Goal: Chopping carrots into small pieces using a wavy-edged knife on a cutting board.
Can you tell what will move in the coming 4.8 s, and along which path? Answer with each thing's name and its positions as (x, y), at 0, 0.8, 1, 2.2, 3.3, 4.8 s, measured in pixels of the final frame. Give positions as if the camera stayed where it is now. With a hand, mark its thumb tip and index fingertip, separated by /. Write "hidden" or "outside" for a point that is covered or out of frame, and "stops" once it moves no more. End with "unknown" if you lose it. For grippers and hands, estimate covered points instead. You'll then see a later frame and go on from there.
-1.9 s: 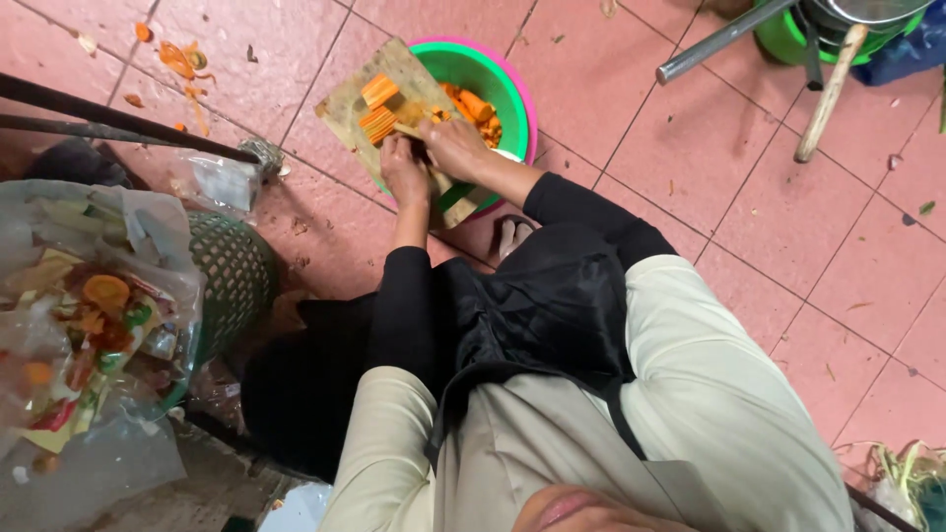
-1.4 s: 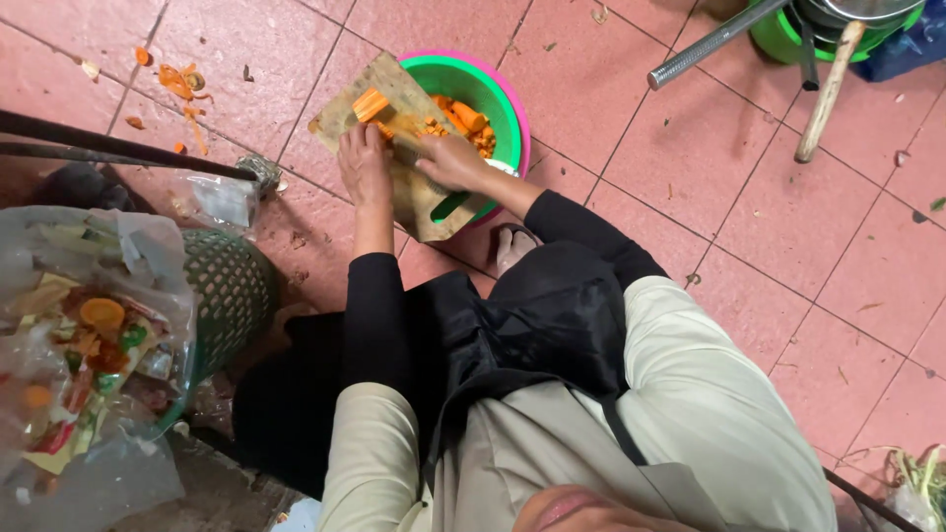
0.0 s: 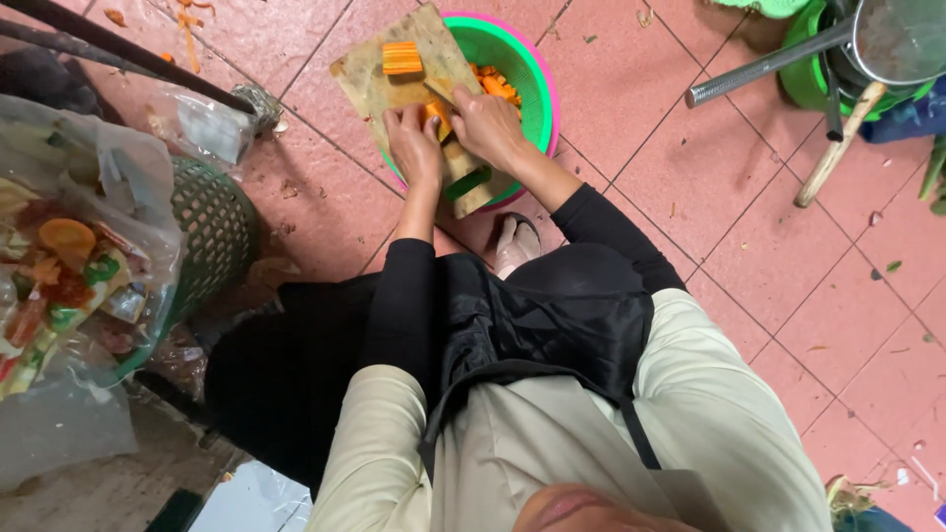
stack of crinkle-cut carrot slices: (435, 120) (447, 137) (446, 129) (451, 123) (442, 126) (446, 117)
left hand: (433, 120)/(419, 105) (435, 126)/(423, 129) (435, 123)/(425, 120) (439, 112)/(434, 106) (431, 116)/(428, 109) (430, 109)/(427, 102)

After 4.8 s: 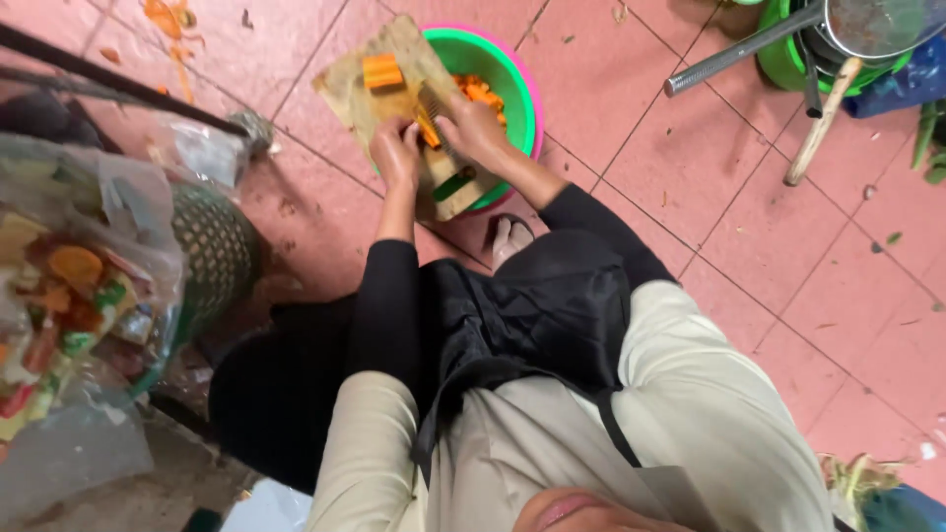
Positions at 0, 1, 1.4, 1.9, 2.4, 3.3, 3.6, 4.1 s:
wavy-edged knife with wooden handle: (433, 103) (468, 128) (469, 118) (450, 119) (450, 114) (437, 114) (438, 106) (437, 113)
left hand: (411, 124)/(407, 117) (400, 133)/(412, 112) (403, 130)/(413, 118) (412, 155)/(420, 116) (419, 152)/(422, 119) (428, 139)/(429, 124) (428, 145)/(426, 126) (428, 140)/(420, 124)
right hand: (439, 116)/(452, 104) (468, 132)/(483, 119) (467, 131)/(484, 119) (454, 131)/(465, 122) (454, 129)/(466, 119) (446, 127)/(453, 110) (445, 120)/(452, 105) (443, 120)/(450, 106)

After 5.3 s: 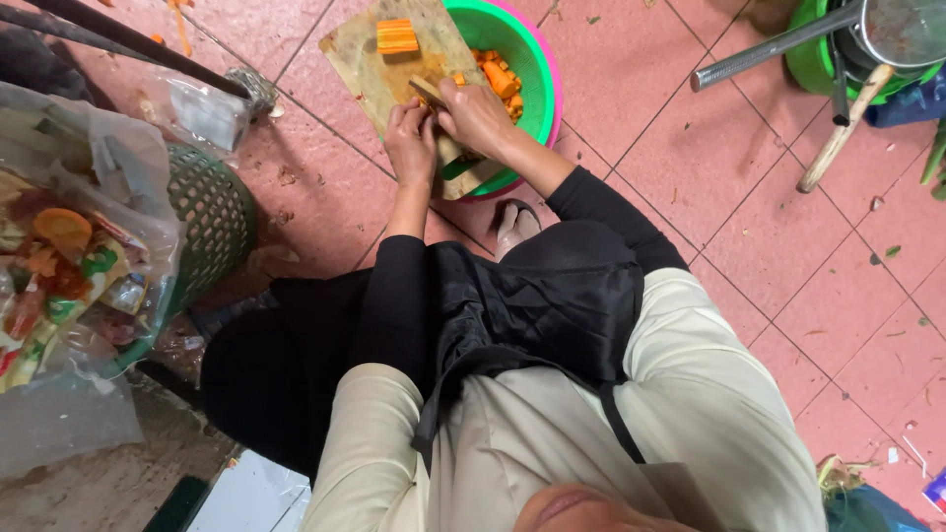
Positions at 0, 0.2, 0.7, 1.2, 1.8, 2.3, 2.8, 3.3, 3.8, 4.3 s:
wavy-edged knife with wooden handle: (429, 92) (436, 90) (436, 98) (454, 107) (448, 76) (437, 68) (433, 74) (437, 83) (423, 85) (458, 86)
stack of crinkle-cut carrot slices: (423, 108) (424, 107) (457, 80) hidden hidden hidden hidden hidden hidden hidden
stack of crinkle-cut carrot slices: (396, 37) (396, 37) (396, 37) (394, 46) (438, 95) (439, 101) (432, 102) (432, 108) (429, 107) (438, 98)
left hand: (429, 113)/(424, 103) (432, 111)/(425, 101) (391, 79)/(387, 53) (406, 57)/(398, 35) (438, 99)/(423, 88) (439, 100)/(424, 95) (432, 99)/(421, 98) (430, 104)/(421, 100) (426, 108)/(423, 102) (421, 103)/(416, 88)
right hand: (439, 112)/(446, 93) (441, 106)/(448, 84) (445, 109)/(455, 100) (466, 92)/(475, 78) (459, 89)/(470, 73) (450, 88)/(456, 77) (446, 92)/(455, 78) (446, 100)/(457, 85) (440, 104)/(448, 90) (459, 87)/(469, 72)

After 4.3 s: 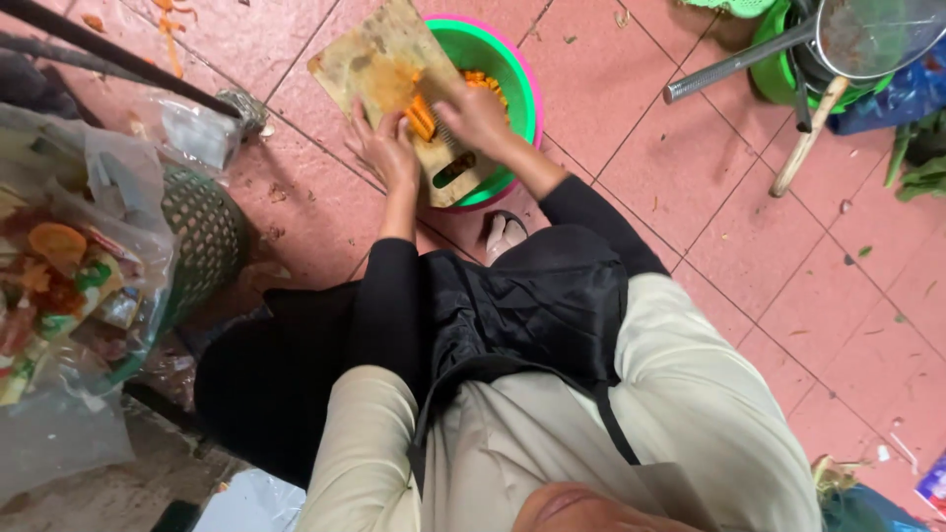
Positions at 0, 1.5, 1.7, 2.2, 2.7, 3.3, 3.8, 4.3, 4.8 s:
wavy-edged knife with wooden handle: (439, 106) (420, 86) (437, 88) (421, 92) (424, 89) (433, 95) (427, 101) (449, 75) (481, 87)
wooden cutting board: (402, 100) (402, 100) (402, 100) (402, 100) (402, 100) (402, 100) (402, 100) (402, 100) (442, 73)
left hand: (404, 124)/(399, 110) (422, 120)/(425, 105) (419, 116)/(422, 102) (413, 128)/(421, 112) (419, 117)/(419, 107) (416, 119)/(413, 110) (419, 121)/(416, 115) (388, 127)/(360, 101) (387, 111)/(357, 87)
right hand: (440, 107)/(449, 94) (439, 107)/(442, 95) (444, 101)/(444, 83) (435, 115)/(442, 101) (435, 110)/(444, 96) (435, 110)/(446, 97) (430, 118)/(442, 106) (448, 89)/(458, 76) (491, 75)/(492, 63)

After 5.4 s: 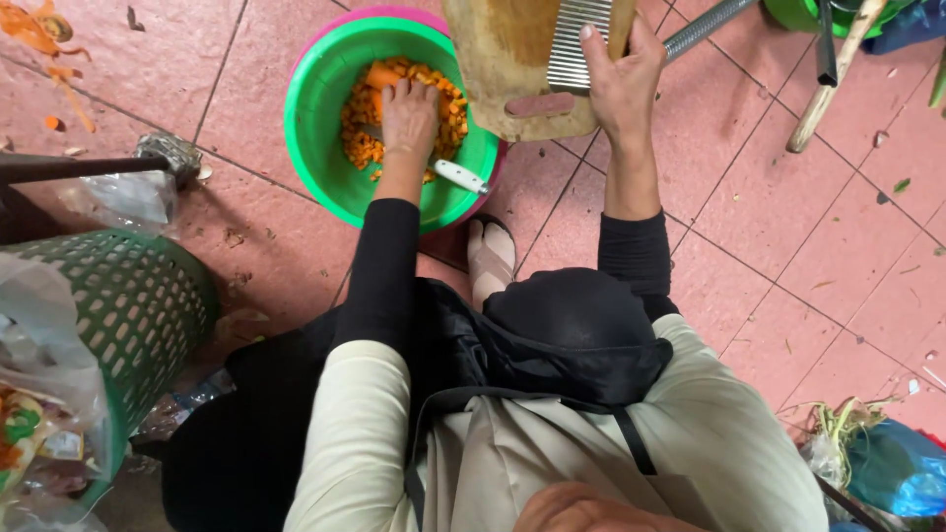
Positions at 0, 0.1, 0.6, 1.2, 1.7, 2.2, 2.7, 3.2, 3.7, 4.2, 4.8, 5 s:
wavy-edged knife with wooden handle: (587, 41) (589, 41) (397, 140) (405, 139) (378, 125) (370, 131) (371, 125) (338, 116) (341, 111) (349, 88) (328, 103) (327, 113)
wooden cutting board: (529, 44) (531, 45) (330, 138) stops
peeled carrot chunk: (387, 78) (389, 76) (300, 138) (323, 151) (319, 147) (321, 144) (319, 141) (323, 142) (331, 144) (333, 126) (333, 133) (330, 139)
left hand: (429, 104)/(429, 88) (427, 104)/(417, 86) (311, 136)/(295, 118) (352, 138)/(330, 122) (330, 135)/(306, 113) (349, 132)/(329, 111) (340, 129)/(329, 116) (338, 120)/(336, 122) (341, 119)/(334, 118) (335, 113)/(332, 109) (333, 119)/(331, 119) (333, 121)/(330, 118)
right hand: (590, 24)/(595, 20) (589, 25)/(593, 23) (397, 133)/(395, 123) (405, 136)/(411, 121) (386, 133)/(389, 107) (378, 148)/(380, 120) (378, 134)/(381, 108) (360, 141)/(363, 115) (362, 131)/(367, 104) (356, 108)/(365, 69) (349, 129)/(360, 107) (352, 132)/(360, 109)

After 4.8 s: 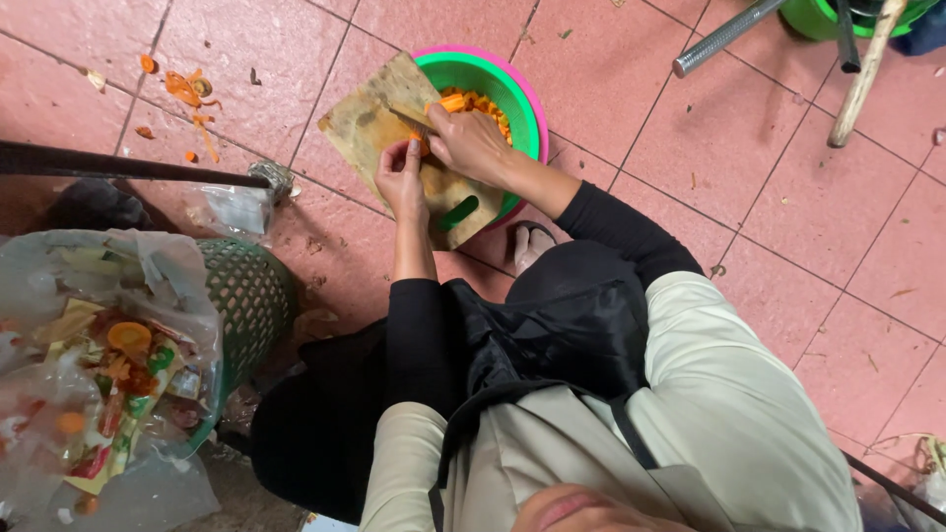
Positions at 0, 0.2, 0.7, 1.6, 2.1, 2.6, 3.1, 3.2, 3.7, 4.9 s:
wavy-edged knife with wooden handle: (415, 120) (413, 128) (414, 147) (407, 133) (425, 146) (412, 154) (418, 154) (422, 149) (478, 161) (434, 159)
peeled carrot chunk: (417, 145) (415, 150) (418, 160) (386, 142) (419, 167) (423, 173) (423, 172) (423, 168) (438, 169) (433, 170)
left hand: (413, 142)/(411, 143) (413, 143)/(411, 142) (419, 154)/(413, 151) (399, 142)/(384, 140) (419, 179)/(406, 165) (417, 176)/(412, 168) (419, 174)/(413, 163) (419, 174)/(413, 160) (437, 175)/(435, 163) (432, 181)/(432, 168)
right hand: (430, 139)/(439, 122) (432, 143)/(439, 124) (434, 157)/(441, 136) (430, 149)/(433, 132) (437, 161)/(446, 149) (427, 163)/(429, 147) (430, 165)/(427, 148) (433, 160)/(431, 141) (478, 168)/(488, 155) (451, 169)/(454, 153)

